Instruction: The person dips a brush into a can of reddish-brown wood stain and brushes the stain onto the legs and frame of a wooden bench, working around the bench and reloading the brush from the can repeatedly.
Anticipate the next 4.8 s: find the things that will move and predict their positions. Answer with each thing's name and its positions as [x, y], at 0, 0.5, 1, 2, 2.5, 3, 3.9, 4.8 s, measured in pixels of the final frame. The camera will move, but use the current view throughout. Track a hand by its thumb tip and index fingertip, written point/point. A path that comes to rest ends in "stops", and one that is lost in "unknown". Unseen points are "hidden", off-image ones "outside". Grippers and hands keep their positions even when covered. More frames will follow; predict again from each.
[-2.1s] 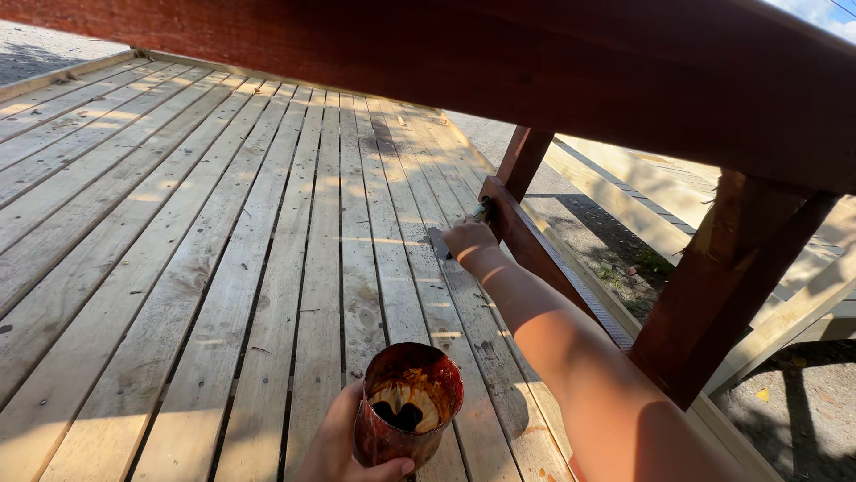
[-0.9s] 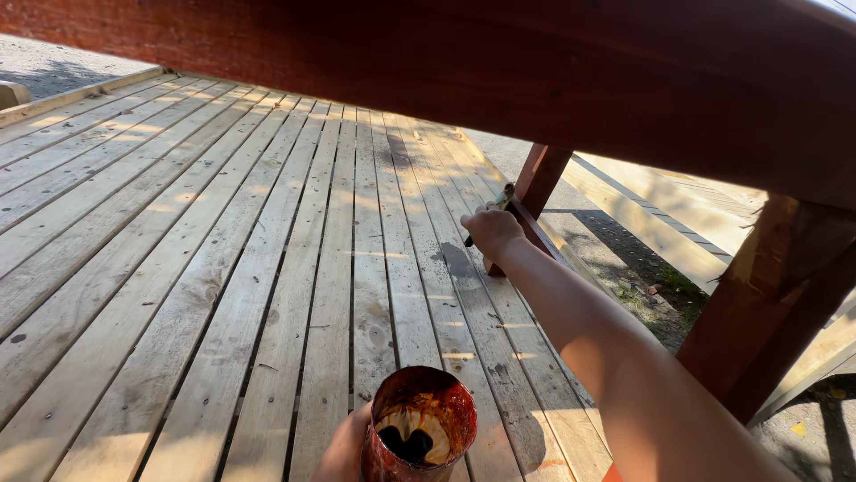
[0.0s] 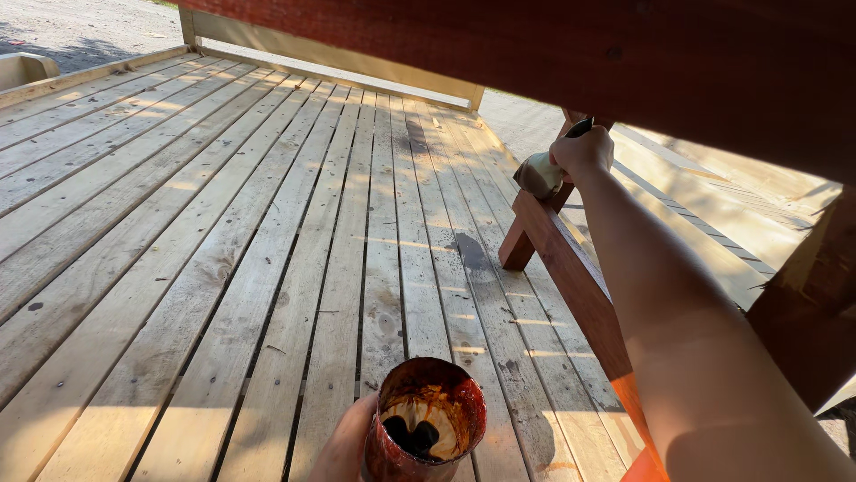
can of wood stain: [425, 423] [415, 421] stops
cloth-wrapped brush with black handle: [546, 167] [576, 209] [650, 314] [590, 327] [537, 225] [520, 184] [525, 192] [643, 449]
left hand: [402, 443]/[386, 386] outside/[391, 393] outside/[381, 407] outside/[381, 390] outside/[386, 393] outside/[380, 389] outside/[384, 387] outside/[381, 388]
right hand: [550, 156]/[561, 153] [584, 202]/[597, 193] [668, 300]/[676, 300] [566, 382]/[550, 373] [512, 250]/[497, 244] [501, 200]/[486, 198] [514, 232]/[501, 226] outside

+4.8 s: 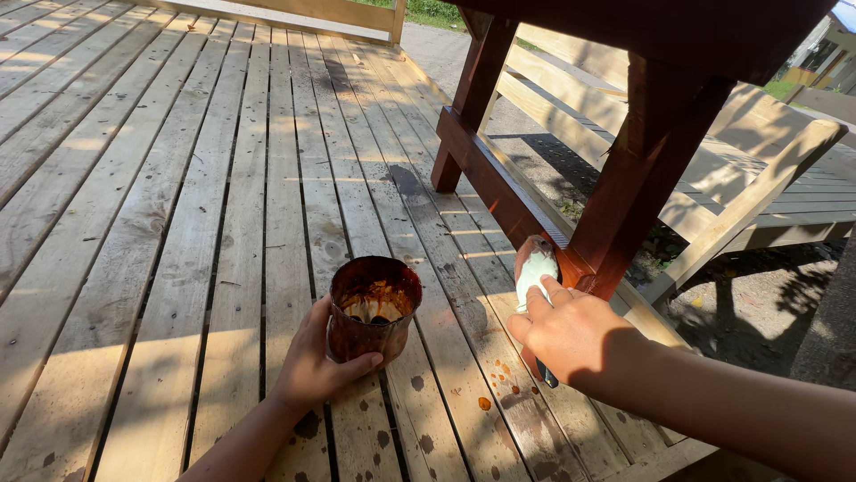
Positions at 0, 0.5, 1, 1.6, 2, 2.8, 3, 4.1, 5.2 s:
cloth-wrapped brush with black handle: [538, 284] [572, 317] [613, 305] [526, 234] [478, 147] [545, 246] [582, 293] [539, 266] [502, 166]
right hand: [546, 341]/[524, 320] [597, 386]/[550, 349] [648, 354]/[639, 307] [552, 278]/[519, 260] [462, 169]/[445, 167] [580, 300]/[546, 279] [631, 359]/[593, 330] [559, 322]/[537, 304] [500, 211]/[476, 190]

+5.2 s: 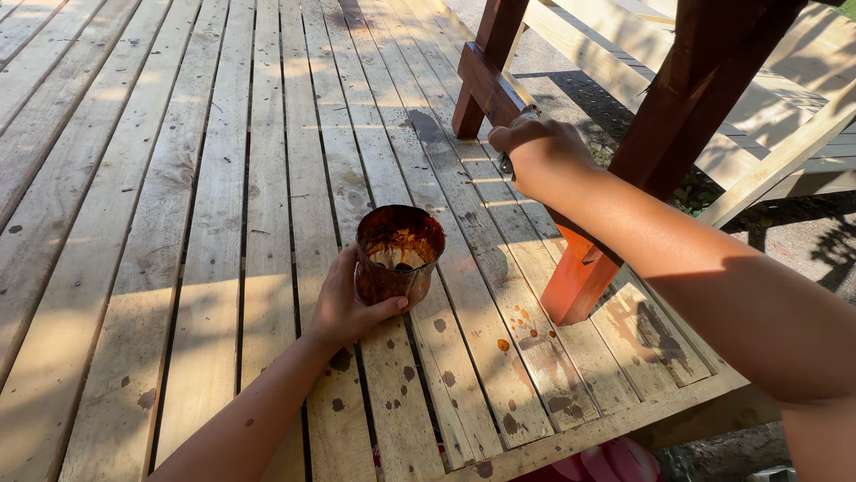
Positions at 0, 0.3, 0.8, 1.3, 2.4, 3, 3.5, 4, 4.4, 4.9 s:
cloth-wrapped brush with black handle: [526, 118] [490, 78] [462, 50] [458, 57] [469, 24] [444, 10] [474, 4] [474, 38] [470, 18] [483, 11]
right hand: [522, 166]/[499, 144] [470, 114]/[460, 106] [445, 69]/[431, 65] [438, 79]/[422, 74] [463, 2]/outside [429, 38]/[418, 22] [444, 33]/[441, 16] [433, 44]/[429, 37] [447, 41]/[440, 28] outside

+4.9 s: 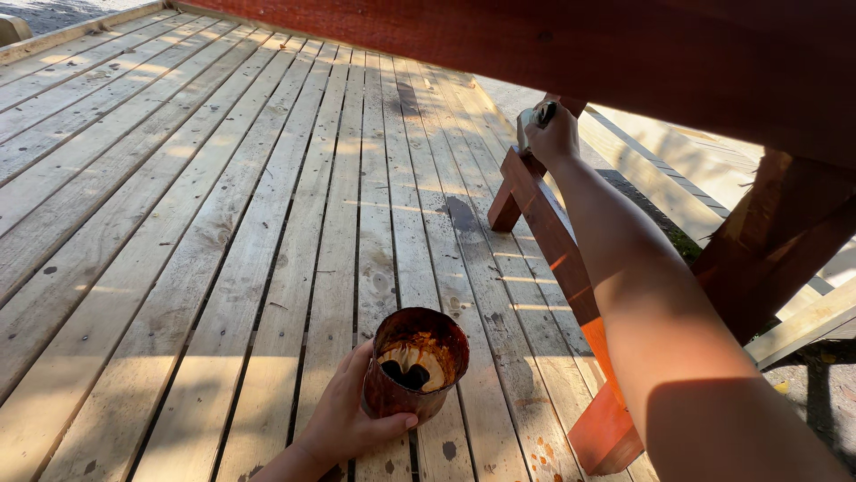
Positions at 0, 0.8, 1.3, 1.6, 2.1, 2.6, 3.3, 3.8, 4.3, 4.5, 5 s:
can of wood stain: [415, 364] [414, 363] [406, 376] [397, 411] [411, 411] outside outside [399, 476] [391, 475] [383, 465] [368, 454]
cloth-wrapped brush with black handle: [531, 127] [464, 155] [474, 343] [411, 400] [425, 399] outside outside outside [563, 424] [548, 468] [533, 469]
left hand: [411, 417]/[376, 337] [414, 420]/[385, 329] [420, 429]/[390, 332] [422, 454]/[390, 347] [428, 481]/[414, 367] outside/[421, 460] outside/[432, 481] outside/[388, 438] outside/[389, 426] outside/[375, 411] outside/[361, 404]
right hand: [523, 101]/[533, 88] [470, 135]/[471, 122] [488, 355]/[490, 325] [420, 406]/[419, 377] [420, 435]/[434, 383] outside outside outside [510, 461]/[505, 436] [496, 472]/[496, 457] outside/[499, 469]

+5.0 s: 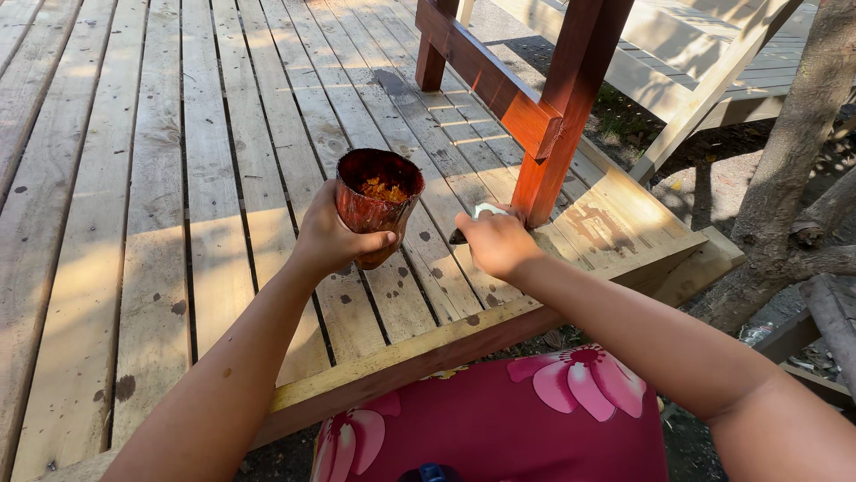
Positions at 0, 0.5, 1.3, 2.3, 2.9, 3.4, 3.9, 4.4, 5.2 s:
can of wood stain: [376, 204] [381, 203] [380, 202] [379, 205] [375, 197] [369, 192] [366, 190] [373, 191] [422, 181]
cloth-wrapped brush with black handle: [487, 216] [521, 169] [511, 164] [555, 189] [557, 162] [548, 55] [476, 103] [601, 7] [512, 97]
left hand: [398, 235]/[361, 181] [406, 237]/[368, 179] [404, 236]/[368, 177] [398, 236]/[364, 182] [395, 229]/[359, 178] [396, 223]/[359, 171] [393, 217]/[356, 169] [396, 223]/[357, 169] [437, 219]/[408, 158]
right hand: [474, 237]/[465, 224] [506, 164]/[519, 153] [507, 184]/[507, 172] [547, 215]/[571, 206] [552, 193]/[563, 175] [517, 97]/[518, 73] [496, 119]/[498, 97] outside [540, 112]/[532, 92]

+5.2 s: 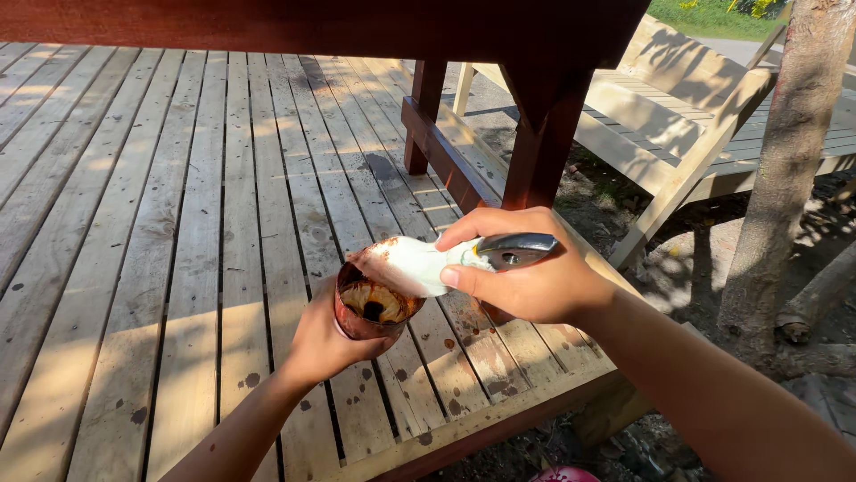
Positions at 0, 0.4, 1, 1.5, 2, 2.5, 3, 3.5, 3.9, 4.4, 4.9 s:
can of wood stain: [374, 301] [469, 307] hidden hidden hidden hidden hidden hidden hidden hidden hidden
cloth-wrapped brush with black handle: [431, 262] [503, 197] hidden hidden hidden outside [559, 139] [505, 161] [520, 184] [551, 165] [315, 157]
left hand: [386, 341]/[364, 277] [484, 349]/[435, 245] unknown
right hand: [455, 279]/[450, 256] [544, 208]/[491, 207] unknown

